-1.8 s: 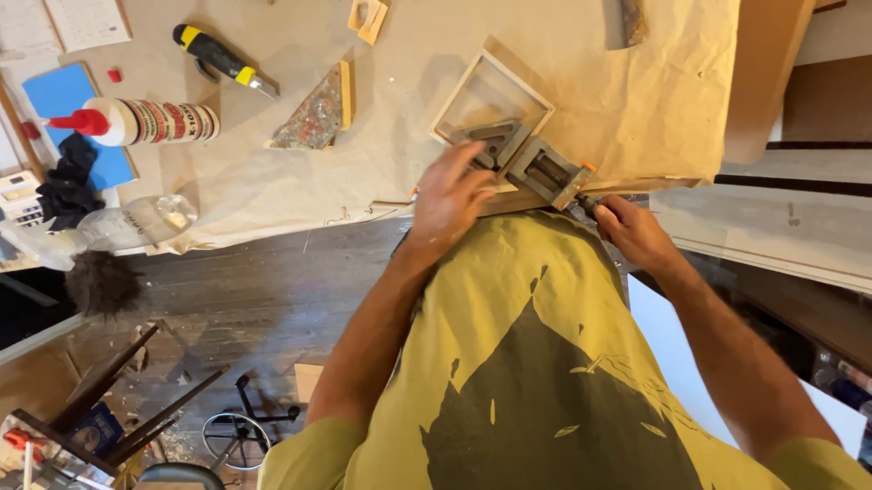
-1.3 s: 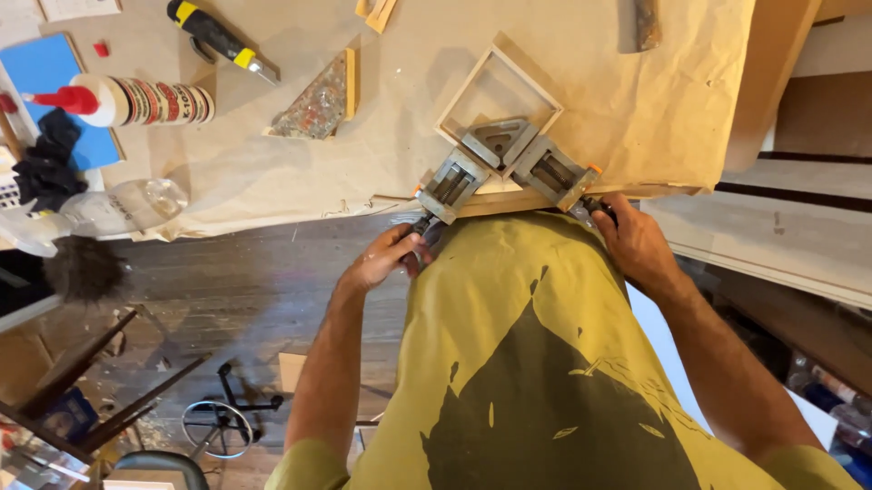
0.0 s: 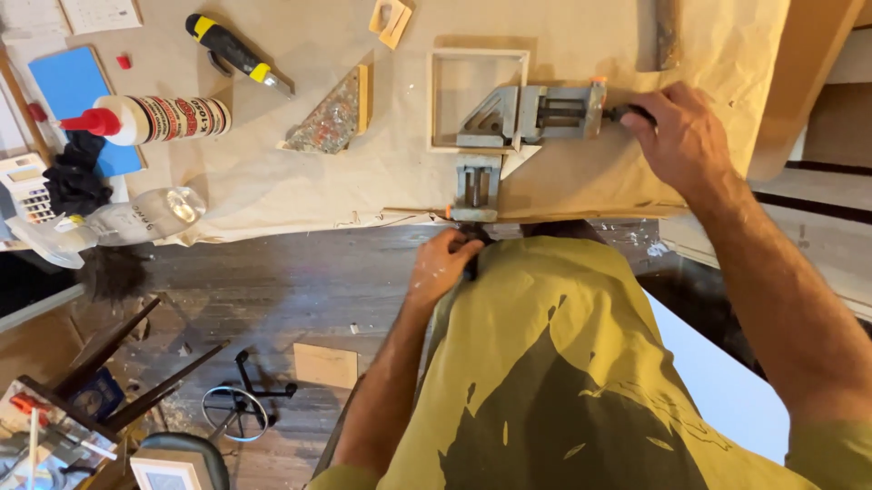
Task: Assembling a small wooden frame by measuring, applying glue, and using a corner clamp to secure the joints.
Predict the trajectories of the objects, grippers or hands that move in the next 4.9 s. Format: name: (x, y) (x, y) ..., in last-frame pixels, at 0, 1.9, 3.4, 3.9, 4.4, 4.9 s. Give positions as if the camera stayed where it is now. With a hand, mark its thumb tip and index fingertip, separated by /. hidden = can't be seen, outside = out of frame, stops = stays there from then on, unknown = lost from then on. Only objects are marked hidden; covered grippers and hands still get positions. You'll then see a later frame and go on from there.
grey metal corner clamp: (507, 129) (490, 141) (516, 135) (512, 127) stops
small square wooden frame: (478, 101) (456, 113) (472, 108) stops
left hand: (481, 242)/(469, 245) (491, 81)/(484, 89) (516, 48)/outside (333, 5)/(335, 3) outside (394, 181)/(401, 179)
right hand: (628, 115)/(635, 102) (583, 59)/(594, 77) (631, 70)/(646, 78) (559, 208)/(571, 200) (626, 169)/(633, 163) outside

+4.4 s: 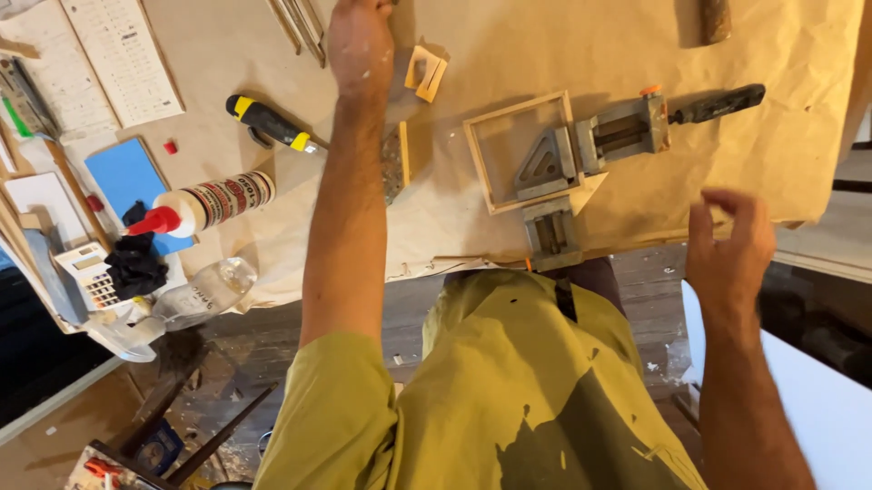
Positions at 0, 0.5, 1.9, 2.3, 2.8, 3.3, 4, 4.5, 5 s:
grey metal corner clamp: (565, 166) (565, 166) (565, 166) (565, 166) (565, 166) (560, 150) stops
small square wooden frame: (522, 152) (522, 152) (522, 152) (522, 152) (517, 157) (506, 164) stops
hammer with wooden handle: (715, 19) hidden (622, 278) (624, 277) (707, 223) (696, 210) (663, 209) (629, 213) (638, 209)
left hand: (380, 13)/(379, 10) (447, 238)/(455, 235) (544, 342)/(540, 335) (562, 329)/(555, 330) (572, 198)/(573, 206) (570, 191)/(575, 199) (569, 186)/(572, 190) (572, 193)/(572, 193) (570, 194)/(573, 197)
right hand: (704, 201)/(711, 195) outside (558, 327)/(556, 328) (568, 325)/(570, 323) (675, 268)/(680, 289) (683, 260)/(691, 267) (673, 252)/(677, 253) (655, 257)/(657, 232) (662, 254)/(664, 227)

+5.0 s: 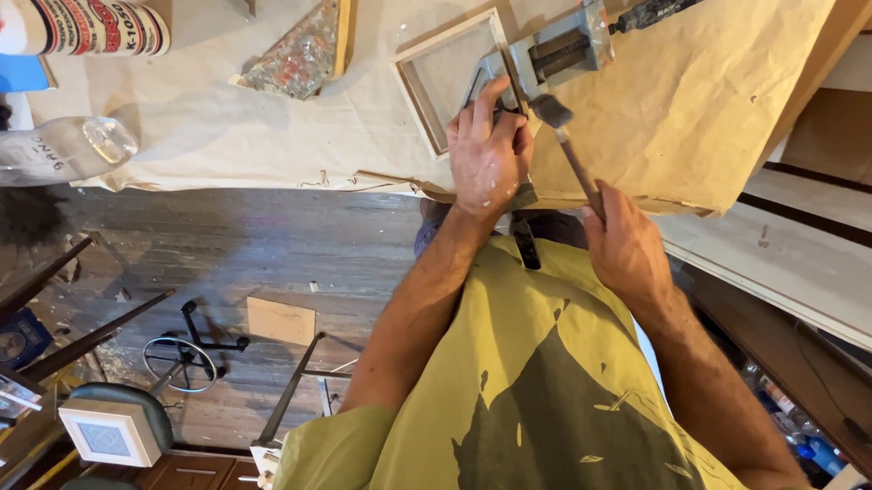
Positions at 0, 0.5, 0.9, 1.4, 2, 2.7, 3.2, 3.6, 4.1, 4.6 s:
grey metal corner clamp: (514, 79) (512, 76) (546, 58) (547, 50) (545, 49) (547, 57) (522, 109) (511, 149) (509, 144) (510, 138)
small square wooden frame: (458, 82) (459, 81) (497, 43) (498, 44) (495, 45) (498, 41) (532, 59) (529, 109) (519, 98) (519, 98)
hammer with wooden handle: (576, 163) (629, 182) (646, 190) (607, 196) (608, 193) (771, 106) (828, 66) stops
left hand: (515, 130)/(517, 133) (526, 146)/(501, 97) (536, 127)/(529, 69) (536, 126)/(526, 71) (538, 127)/(525, 70) (532, 126)/(525, 72) (456, 187)/(435, 152) (426, 224)/(405, 204) (387, 218)/(389, 211) (387, 191)/(365, 181)
right hand: (586, 212)/(595, 187) (625, 236)/(640, 210) (629, 251)/(652, 210) (612, 247)/(624, 201) (616, 248)/(629, 201) (733, 111)/(758, 65) (617, 191)/(631, 166) (579, 234)/(595, 239) (625, 225)/(597, 252) (581, 202)/(629, 179)

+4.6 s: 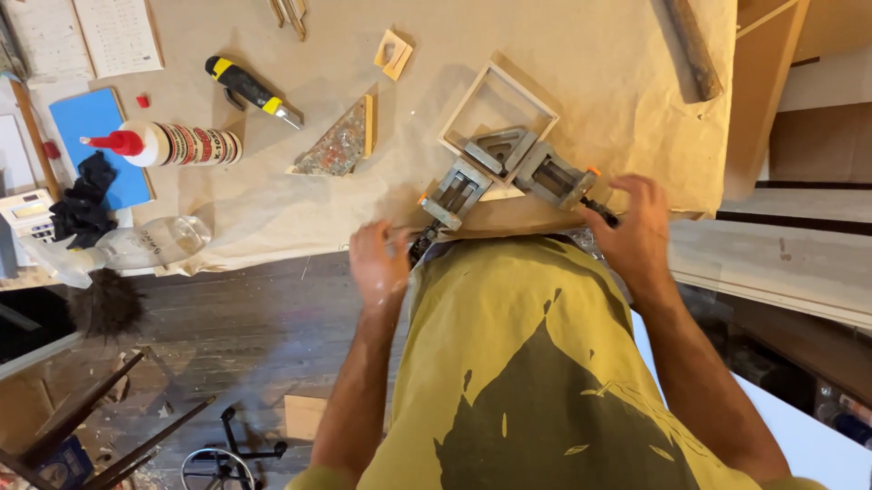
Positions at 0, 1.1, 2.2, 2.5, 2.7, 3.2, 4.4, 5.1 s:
small square wooden frame: (499, 122) (498, 118) (494, 160) (495, 148) (496, 143) (495, 93) (483, 105) (469, 86)
left hand: (412, 229)/(393, 224) (435, 122)/(439, 118) (438, 149)/(431, 122) (440, 162)/(430, 135) (446, 176)/(440, 148) (444, 154)/(430, 116) (434, 100)/(425, 75) (418, 83)/(406, 47)
right hand: (576, 209)/(610, 182) (558, 95)/(556, 94) (567, 172)/(558, 151) (558, 179)/(556, 161) (554, 186)/(554, 160) (551, 147)/(551, 120) (550, 141)/(550, 118) (583, 178)/(589, 160)

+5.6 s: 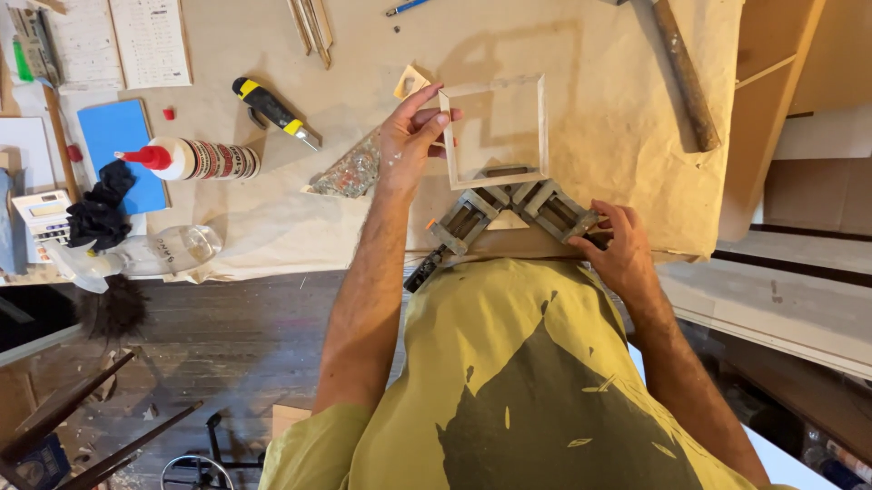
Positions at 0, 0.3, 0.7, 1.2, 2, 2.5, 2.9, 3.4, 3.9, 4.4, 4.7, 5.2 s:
small square wooden frame: (496, 132) (498, 137) (517, 163) (587, 36) outside (498, 109) (700, 63) (704, 56) (560, 151) (506, 191) (505, 191) (530, 148)
small square wooden frame: hidden hidden hidden hidden outside (497, 124) (464, 137) (485, 151) (497, 166) (502, 184) (498, 189) (526, 151)
left hand: (444, 116)/(439, 86) (448, 122)/(443, 90) (470, 150)/(463, 124) (449, 157)/(445, 144) (434, 141)/(441, 141) (450, 145)/(443, 127) (427, 172)/(425, 156) (445, 196)/(439, 174) (456, 207)/(451, 186) (461, 220)/(460, 197) (460, 224)/(459, 202) (475, 179)/(478, 153)
right hand: (572, 243)/(594, 204) (577, 223)/(596, 197) (561, 203)/(556, 191) (624, 73)/(625, 62) outside (549, 137)/(544, 140) (691, 130)/(692, 124) (663, 153)/(668, 154) (584, 204)/(591, 201) (542, 234)/(547, 223) (526, 241)/(547, 213) (568, 158)/(564, 145)

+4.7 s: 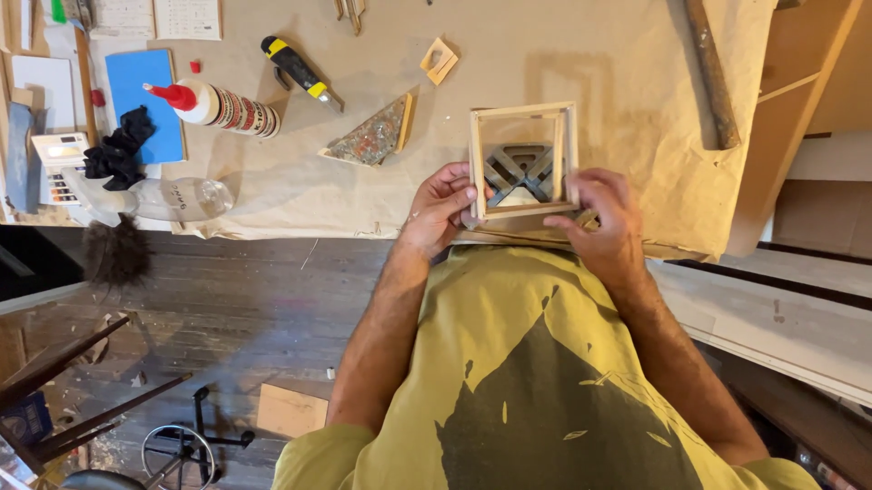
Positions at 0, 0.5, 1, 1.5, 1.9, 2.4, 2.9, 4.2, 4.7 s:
small square wooden frame: (525, 161) (554, 122) (550, 74) (544, 95) (543, 93) (546, 92) (542, 79) hidden hidden
small square wooden frame: (518, 161) (549, 124) (551, 64) (545, 86) (545, 82) (547, 82) (543, 72) hidden hidden
left hand: (476, 192)/(477, 171) (495, 148)/(501, 122) (500, 90)/(495, 63) (497, 100)/(491, 80) (497, 94)/(492, 77) (497, 96)/(490, 78) (505, 107)/(494, 101) (462, 117)/(467, 119) outside
right hand: (541, 211)/(565, 185) (591, 134)/(587, 123) (578, 89)/(595, 65) (577, 100)/(585, 72) (572, 100)/(585, 86) (573, 99)/(587, 96) (577, 95)/(583, 91) outside (567, 176)/(585, 152)

